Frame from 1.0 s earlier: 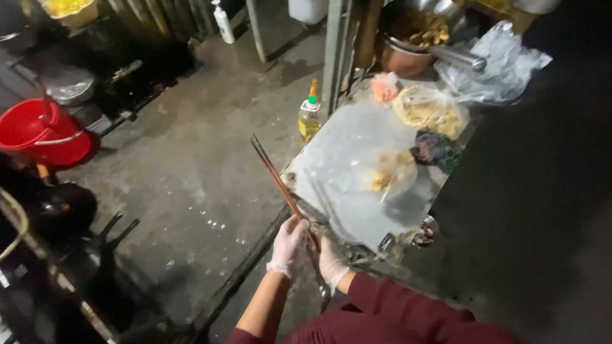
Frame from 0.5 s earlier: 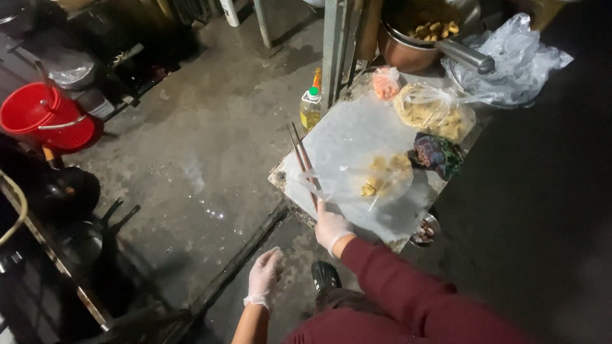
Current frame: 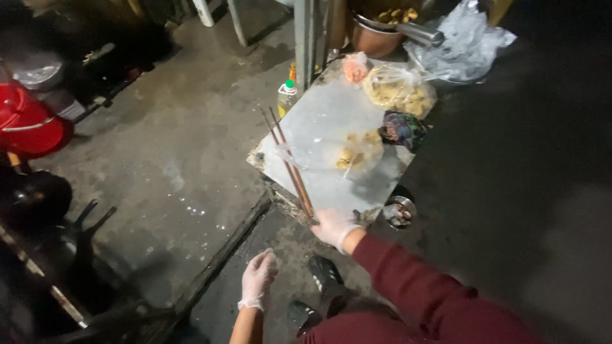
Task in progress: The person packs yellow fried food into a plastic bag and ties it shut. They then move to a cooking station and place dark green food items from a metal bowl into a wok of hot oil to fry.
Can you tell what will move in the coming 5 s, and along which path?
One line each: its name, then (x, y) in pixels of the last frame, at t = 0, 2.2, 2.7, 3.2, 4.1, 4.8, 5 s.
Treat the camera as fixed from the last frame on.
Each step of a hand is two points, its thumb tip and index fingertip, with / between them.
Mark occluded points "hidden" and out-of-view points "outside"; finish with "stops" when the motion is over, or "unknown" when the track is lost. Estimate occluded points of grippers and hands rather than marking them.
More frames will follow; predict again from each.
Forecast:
large plastic bag full of yellow fried food: (400, 91) hidden hidden (378, 206) (385, 197) (398, 178) (400, 176)

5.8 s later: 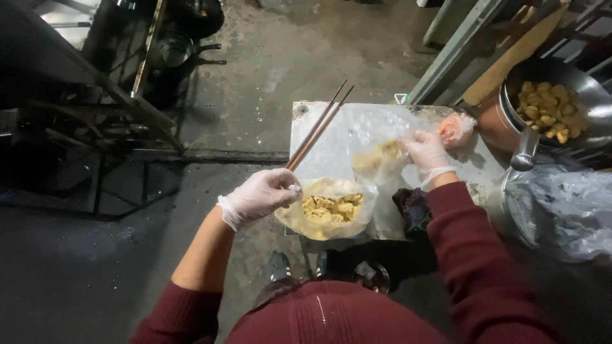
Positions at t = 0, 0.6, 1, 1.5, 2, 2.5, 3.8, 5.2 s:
thin clear plastic bag with a few food scraps: (380, 156) (389, 156) (389, 156) (389, 156) (389, 156) (389, 156) (391, 124) (332, 172)
left hand: (299, 198)/(301, 190) (376, 144)/(370, 152) (317, 214)/(311, 211) (352, 217)/(345, 212) (333, 226)/(337, 217) (318, 225)/(308, 214) (392, 73)/(392, 77) (320, 159)/(309, 152)
right hand: (398, 140)/(399, 141) (348, 204)/(345, 203) (364, 219)/(369, 227) (350, 209)/(352, 210) (332, 224)/(326, 223) (349, 210)/(348, 196) (387, 123)/(384, 82) (324, 187)/(334, 167)

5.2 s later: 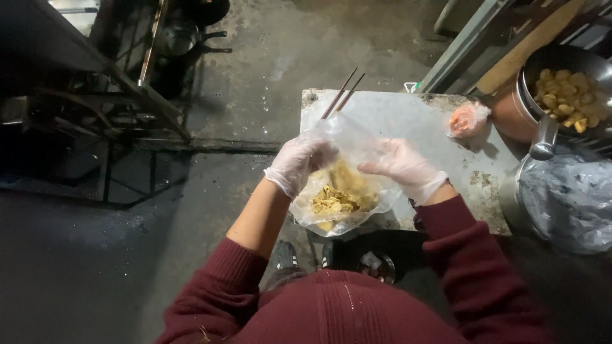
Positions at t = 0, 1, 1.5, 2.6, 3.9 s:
thin clear plastic bag with a few food scraps: (347, 158) (355, 154) (356, 153) (343, 146) (344, 156)
left hand: (334, 145)/(323, 137) (353, 156)/(345, 144) (353, 156)/(354, 138) (347, 147)/(338, 134) (322, 152)/(332, 151)
right hand: (341, 171)/(349, 151) (356, 150)/(359, 140) (366, 152)/(367, 136) (355, 157)/(362, 152) (357, 169)/(354, 161)

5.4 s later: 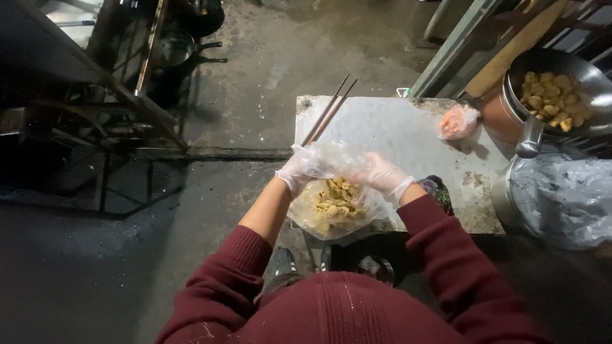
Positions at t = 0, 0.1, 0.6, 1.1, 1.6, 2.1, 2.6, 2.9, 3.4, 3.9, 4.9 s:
thin clear plastic bag with a few food scraps: (332, 161) (330, 160) (336, 164) (334, 154) (334, 163) (323, 170) (325, 163) (325, 158) (324, 149) stops
left hand: (306, 151)/(317, 152) (306, 150)/(316, 151) (331, 170)/(326, 160) (331, 166)/(327, 153) (329, 184)/(315, 159) (322, 188)/(310, 183) (317, 167)/(315, 169) (310, 160)/(308, 151) (312, 166)/(309, 151) (317, 168)/(311, 165) (312, 159)/(308, 153)
right hand: (346, 181)/(351, 166) (340, 184)/(352, 175) (340, 175)/(341, 161) (328, 176)/(334, 154) (351, 167)/(353, 165) (345, 148)/(342, 151) (332, 165)/(336, 150) (337, 178)/(340, 177) (332, 158)/(337, 157) (333, 156)/(338, 154) (344, 164)/(356, 140)

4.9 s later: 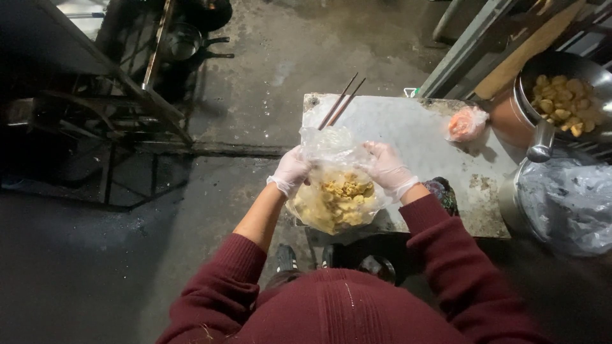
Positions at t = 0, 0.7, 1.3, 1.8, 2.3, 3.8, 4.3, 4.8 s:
large plastic bag full of yellow fried food: (337, 201) (337, 201) (337, 201) (337, 201) (337, 201) (347, 197) (363, 222) (355, 216)
thin clear plastic bag with a few food scraps: (333, 148) (332, 147) (335, 155) (334, 151) (340, 144) (463, 166) stops
left hand: (320, 161)/(316, 155) (333, 165)/(327, 155) (327, 174)/(327, 166) (325, 173)/(321, 169) (329, 166)/(326, 147) (309, 173)/(301, 153) (358, 195)/(364, 172) (345, 204)/(347, 185)
right hand: (353, 166)/(365, 143) (351, 171)/(359, 150) (345, 185)/(347, 167) (355, 170)/(364, 155) (343, 170)/(347, 157) (393, 181)/(393, 181) (351, 222)/(361, 214) (360, 193)/(364, 191)

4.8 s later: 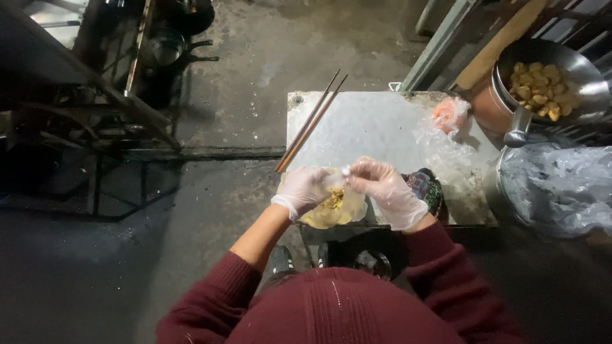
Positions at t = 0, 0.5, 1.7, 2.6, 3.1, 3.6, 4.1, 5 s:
large plastic bag full of yellow fried food: (331, 203) (329, 201) (325, 196) (321, 191) (320, 192) (320, 197) (324, 198) (317, 191)
left hand: (331, 196)/(332, 177) (317, 186)/(315, 177) (285, 196)/(278, 194) (312, 205)/(302, 197) (311, 202)/(304, 196) (288, 204)/(280, 202) (327, 188)/(320, 189) (336, 187)/(335, 194)
right hand: (342, 182)/(345, 180) (322, 196)/(320, 194) (366, 183)/(368, 183) (331, 214)/(338, 194) (333, 205)/(334, 201) (358, 190)/(361, 179) (316, 204)/(315, 196) (316, 175)/(315, 158)

